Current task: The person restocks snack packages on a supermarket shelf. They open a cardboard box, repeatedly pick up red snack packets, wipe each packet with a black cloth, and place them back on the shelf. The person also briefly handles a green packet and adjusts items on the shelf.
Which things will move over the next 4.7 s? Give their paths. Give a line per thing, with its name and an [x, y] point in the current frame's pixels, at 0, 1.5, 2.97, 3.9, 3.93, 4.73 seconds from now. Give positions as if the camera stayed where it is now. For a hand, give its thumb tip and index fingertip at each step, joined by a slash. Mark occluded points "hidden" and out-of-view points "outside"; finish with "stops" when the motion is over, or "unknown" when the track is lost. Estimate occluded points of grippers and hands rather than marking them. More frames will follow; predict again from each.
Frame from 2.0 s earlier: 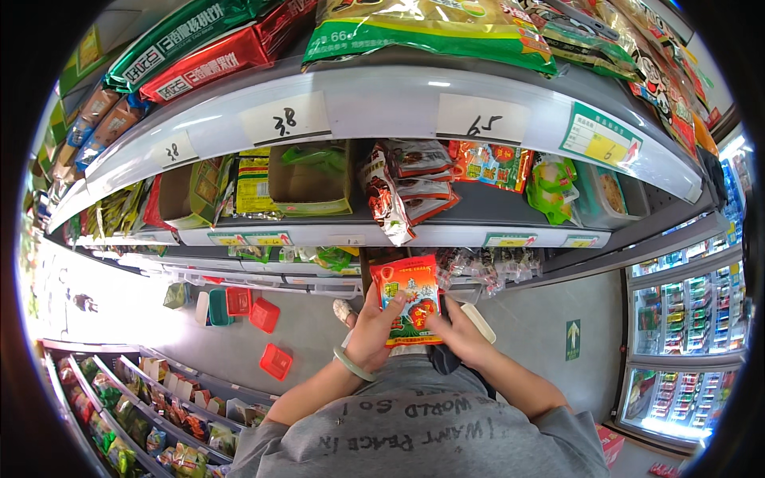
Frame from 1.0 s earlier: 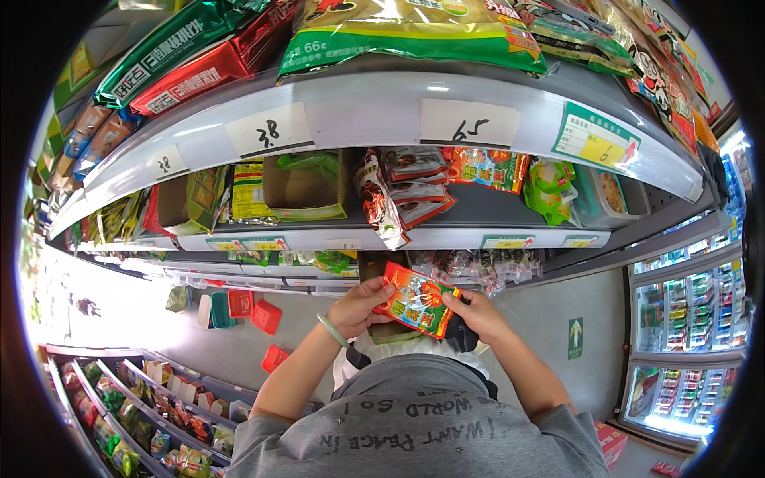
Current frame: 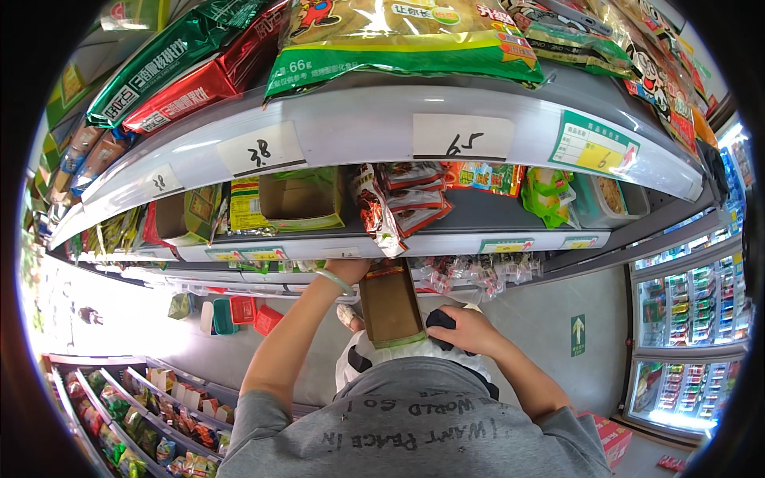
black cloth: [440, 327] [495, 215] [450, 285] [464, 284] [464, 282] [418, 339]
bunch of red snack packets: [483, 178] [469, 173] [433, 329] [439, 321] [439, 322] [427, 319]
left hand: [368, 251]/[369, 245] [387, 297]/[383, 265] [426, 334]/[432, 307] [414, 320]/[423, 297] [415, 320]/[424, 297] [393, 297]/[426, 291]
right hand: [430, 332]/[437, 320] [497, 174]/[516, 156] [457, 294]/[456, 274] [475, 307]/[467, 275] [462, 310]/[461, 279] [427, 369]/[418, 339]

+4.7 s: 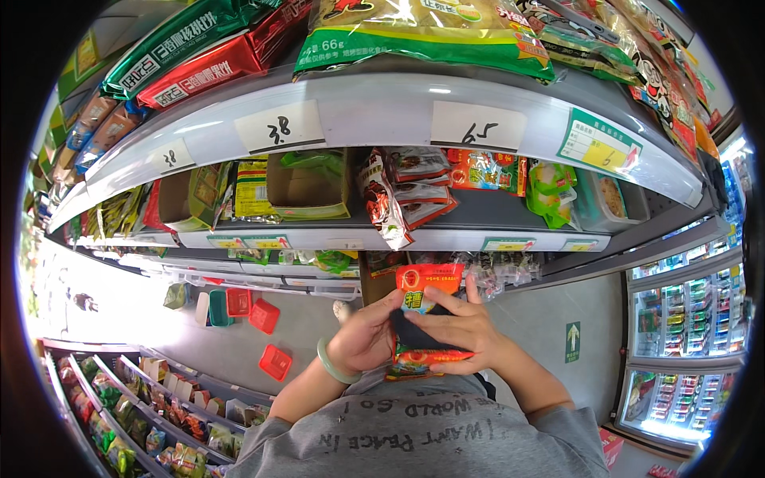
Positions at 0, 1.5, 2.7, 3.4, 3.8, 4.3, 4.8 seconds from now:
black cloth: [418, 333] [476, 314] [452, 311] [462, 313] [478, 308] [468, 316] [499, 271]
bunch of red snack packets: [428, 313] [429, 316] [412, 298] [414, 312] [383, 271] [392, 262] [388, 266]
left hand: [395, 290]/[428, 286] [414, 308]/[432, 297] [408, 286]/[384, 256] [403, 302]/[403, 282] [372, 271]/[365, 257] [382, 256]/[381, 243] [377, 257]/[376, 246]
right hand: [426, 364]/[418, 333] [510, 264]/[460, 269] [434, 325]/[436, 307] [443, 325]/[449, 323] [461, 295]/[464, 303] [451, 303]/[454, 307] [478, 267]/[483, 268]

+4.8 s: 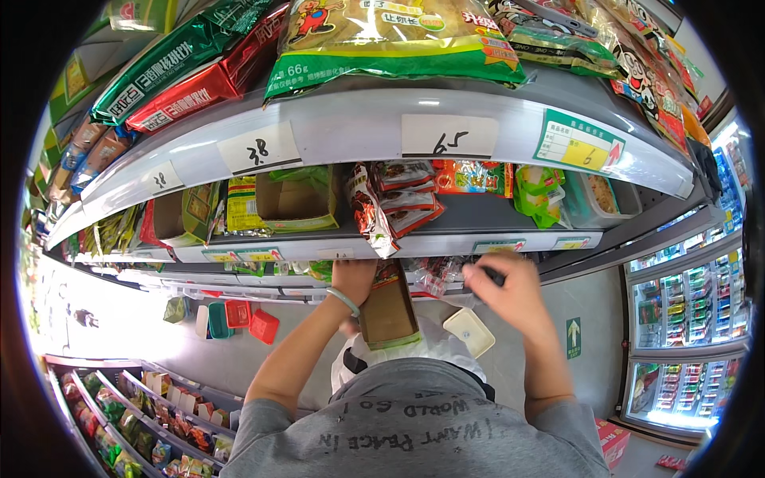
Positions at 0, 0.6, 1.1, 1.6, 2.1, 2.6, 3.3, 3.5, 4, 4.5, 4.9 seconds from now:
black cloth: [490, 274] [486, 174] [537, 215] [457, 312] [395, 302] [405, 281] [421, 317] [417, 326] [459, 327] [463, 330] [465, 333]
bunch of red snack packets: [473, 178] [465, 175] [502, 183] [392, 318] [404, 342] [409, 348] [421, 334] [422, 298] [443, 318] [463, 327] [433, 300]
left hand: [371, 264]/[370, 253] [389, 306]/[384, 270] [417, 327]/[407, 282] [378, 300]/[392, 289] [378, 297]/[409, 289] [374, 290]/[419, 285] [406, 293]/[438, 288] [395, 287]/[436, 291] [451, 324]/[434, 293] [465, 342]/[459, 312] [435, 302]/[431, 278]
right hand: [469, 271]/[475, 272] [481, 184]/[494, 148] [505, 196]/[529, 186] [481, 280]/[464, 280] [404, 324]/[393, 292] [416, 327]/[402, 297] [427, 325]/[424, 294] [415, 363]/[409, 343] [465, 316]/[461, 276] [502, 294]/[484, 285] [475, 309]/[455, 287]

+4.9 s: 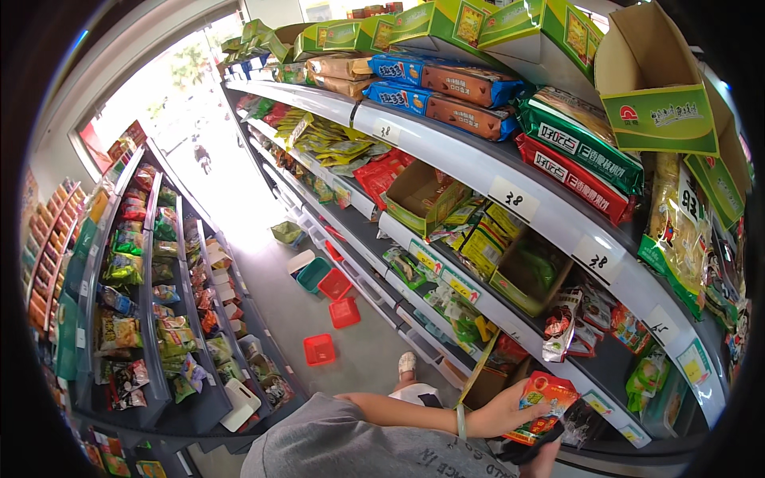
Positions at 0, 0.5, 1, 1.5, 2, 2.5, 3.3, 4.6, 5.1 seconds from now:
black cloth: [532, 445] [541, 442] [537, 445] [519, 439] [511, 442] [544, 435] hidden [561, 441] [552, 388]
bunch of red snack packets: [540, 407] [522, 420] [501, 424] [502, 394] [504, 366] [505, 368] hidden hidden hidden
bunch of red snack packets: [630, 329] [630, 329] [630, 329] [630, 329] [630, 329] [630, 329] [611, 327] [521, 401] [513, 421]
green snack packet: [648, 379] [648, 379] [648, 379] [648, 379] [648, 379] [648, 379] [619, 373] [629, 369] [629, 369]
left hand: [546, 409]/[549, 392] [520, 417]/[527, 404] [507, 382]/[508, 400] [503, 360]/[502, 367] [519, 360]/[522, 350] [520, 362]/[523, 348] [515, 358]/[520, 345] [518, 383]/[531, 394] [517, 398]/[528, 403]
right hand: [554, 432]/[552, 410] [519, 434]/[529, 429] [525, 430]/[526, 431] [516, 423]/[514, 426] [508, 428]/[509, 432] [533, 423]/[535, 431] [628, 324]/[642, 304] [582, 438]/[583, 423] [529, 420]/[549, 389]

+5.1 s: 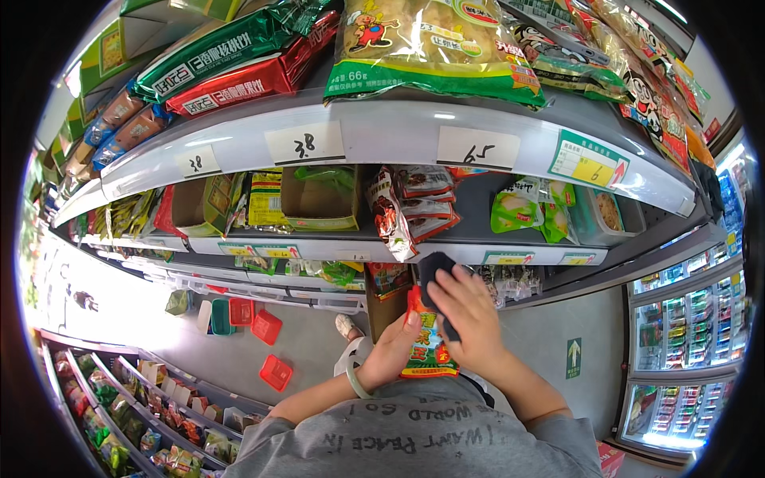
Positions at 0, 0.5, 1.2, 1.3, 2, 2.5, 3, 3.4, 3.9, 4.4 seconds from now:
black cloth: [438, 282] [428, 338] [483, 283] [489, 276] [431, 347] [464, 336] [495, 324] [488, 325] [466, 336] [474, 336]
bunch of red snack packets: [428, 335] [433, 313] [447, 317] [453, 315] [426, 310] [461, 327] [456, 326] [435, 322] [424, 318] [391, 288]
left hand: [412, 312]/[435, 305] [395, 295]/[432, 298] [407, 298]/[433, 295] [401, 292]/[437, 294] [391, 276]/[436, 278] [443, 322]/[438, 294] [452, 335]/[437, 299] [437, 323]/[430, 295] [412, 301]/[418, 294] [383, 285]/[377, 279]
right hand: [442, 324]/[432, 287] [423, 381]/[426, 374] [482, 306]/[482, 283] [518, 311]/[508, 283] [440, 377]/[431, 364] [505, 314]/[465, 299] [466, 313]/[459, 300] [515, 300]/[482, 299] [447, 341]/[446, 334] [456, 326]/[457, 328]

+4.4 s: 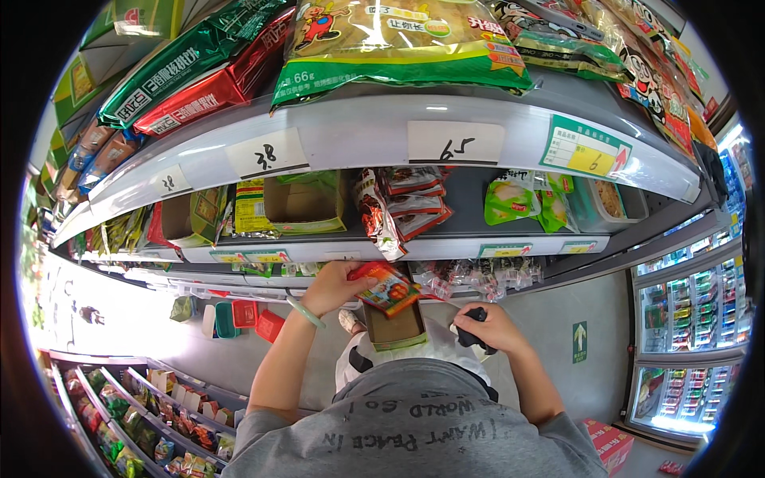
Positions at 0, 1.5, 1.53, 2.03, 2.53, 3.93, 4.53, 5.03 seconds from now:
black cloth: [475, 330] hidden hidden hidden [546, 254] [498, 287] [466, 341] [449, 334]
bunch of red snack packets: hidden [461, 162] [463, 161] [476, 200] [492, 257] [441, 323] [435, 312] [467, 313]
left hand: [379, 283]/[373, 277] [378, 262]/[381, 246] [378, 262]/[382, 246] [388, 294]/[383, 255] [417, 330]/[414, 286] [420, 307]/[439, 301] [414, 293]/[440, 293] [420, 294]/[449, 296]
right hand: [456, 321]/[456, 322] [489, 158]/[499, 132] [486, 144]/[494, 115] [476, 139]/[481, 113] [498, 250]/[517, 217] [486, 295]/[490, 277] [468, 355]/[473, 346] [523, 304]/[512, 286]

